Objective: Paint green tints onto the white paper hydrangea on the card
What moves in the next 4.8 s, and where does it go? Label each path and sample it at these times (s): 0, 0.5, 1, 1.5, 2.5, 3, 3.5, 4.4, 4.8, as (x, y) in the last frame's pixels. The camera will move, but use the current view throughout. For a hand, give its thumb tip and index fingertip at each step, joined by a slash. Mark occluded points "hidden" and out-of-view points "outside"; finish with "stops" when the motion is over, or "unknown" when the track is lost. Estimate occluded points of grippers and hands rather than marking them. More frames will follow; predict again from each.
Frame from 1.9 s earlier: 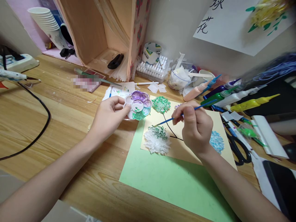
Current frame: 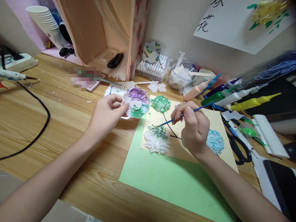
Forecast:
thin blue paintbrush: (184, 114) (189, 115) (187, 117) (202, 114) (188, 117) (201, 120) (197, 129) (196, 132) (186, 131)
right hand: (188, 107)/(175, 121) (193, 106)/(178, 121) (193, 107)/(179, 123) (212, 106)/(194, 117) (193, 109)/(178, 123) (196, 115)/(182, 128) (190, 123)/(179, 136) (184, 126)/(176, 138) (186, 126)/(176, 138)

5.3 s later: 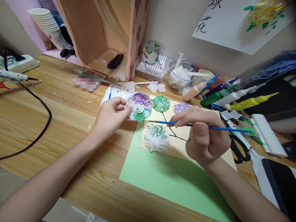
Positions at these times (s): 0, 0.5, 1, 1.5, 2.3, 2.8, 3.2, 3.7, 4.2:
thin blue paintbrush: (198, 126) (212, 128) (177, 128) (179, 132) (193, 130) (204, 129) (184, 125) (177, 122) (176, 123)
right hand: (192, 123)/(176, 127) (199, 124)/(182, 133) (173, 125)/(165, 134) (173, 129)/(166, 137) unknown

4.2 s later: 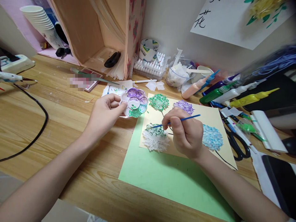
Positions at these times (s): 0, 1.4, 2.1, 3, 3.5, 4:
flower-shaped paint palette: (134, 103) (135, 104) (135, 104) (135, 104) (139, 108) (135, 106)
thin blue paintbrush: (174, 121) (213, 127) (191, 127) (193, 127) (194, 128) (199, 131)
left hand: (129, 104)/(126, 104) (130, 104)/(127, 105) (131, 105)/(129, 106) (131, 105)/(128, 106) (133, 109)/(130, 109) (130, 107)/(128, 108)
right hand: (172, 118)/(164, 127) (213, 124)/(185, 127) (196, 123)/(178, 130) unknown

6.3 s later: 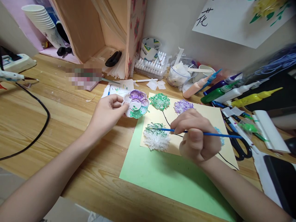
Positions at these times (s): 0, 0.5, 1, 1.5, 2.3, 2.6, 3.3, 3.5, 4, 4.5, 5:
flower-shaped paint palette: (136, 104) (136, 104) (136, 104) (136, 104) (135, 104) (134, 103) (141, 111) (142, 111) (144, 112) stops
thin blue paintbrush: (193, 133) (177, 131) (183, 132) (176, 132) (179, 129) (238, 115) (213, 117) (183, 119) (220, 110) (217, 129) (217, 131)
left hand: (131, 106)/(128, 106) (130, 105)/(129, 107) (130, 105)/(128, 106) (130, 106)/(128, 106) (131, 105)/(126, 105) (131, 103)/(124, 105) (140, 111)/(131, 113) (141, 112)/(133, 113) (143, 112)/(132, 113) (146, 115)/(135, 114) (144, 113)/(134, 113)
right hand: (186, 130)/(173, 135) (173, 129)/(165, 135) (176, 130)/(169, 138) (170, 132)/(162, 139) (177, 126)/(168, 136) (244, 111)/(209, 115) (229, 105)/(199, 122) (191, 112)/(178, 123) (241, 100)/(202, 112) (229, 117)/(209, 135) (227, 120)/(209, 137)

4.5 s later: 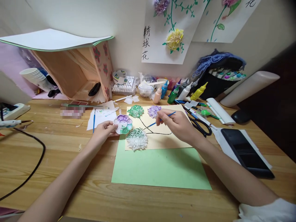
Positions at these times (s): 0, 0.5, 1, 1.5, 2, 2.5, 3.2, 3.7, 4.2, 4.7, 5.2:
thin blue paintbrush: (159, 121) (159, 122) (158, 124) (151, 127) (164, 118) (160, 121) (148, 127) (149, 128) (167, 115) (160, 125) (161, 125)
right hand: (158, 112)/(159, 126) (157, 114)/(159, 127) (157, 115)/(158, 127) (151, 125)/(146, 132) (168, 106)/(162, 121) (160, 111)/(158, 124) (152, 125)/(145, 131) (154, 125)/(146, 130) (173, 107)/(166, 120) (162, 118)/(161, 130) (161, 119)/(160, 130)

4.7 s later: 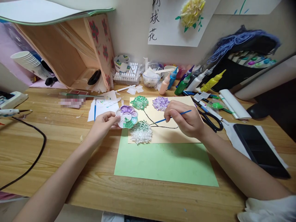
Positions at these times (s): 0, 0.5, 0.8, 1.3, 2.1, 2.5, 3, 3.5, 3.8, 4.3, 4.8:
thin blue paintbrush: (169, 118) (171, 119) (171, 115) (174, 112) (161, 121) (176, 107) (172, 107) (169, 110) (172, 108) (167, 110) (162, 117)
right hand: (172, 110)/(170, 124) (172, 111)/(169, 124) (173, 108)/(170, 121) (177, 101)/(171, 117) (166, 117)/(158, 126) (184, 93)/(173, 110) (175, 97)/(169, 111) (173, 98)/(167, 113) (176, 97)/(169, 112) (171, 100)/(166, 113) (169, 110)/(160, 120)

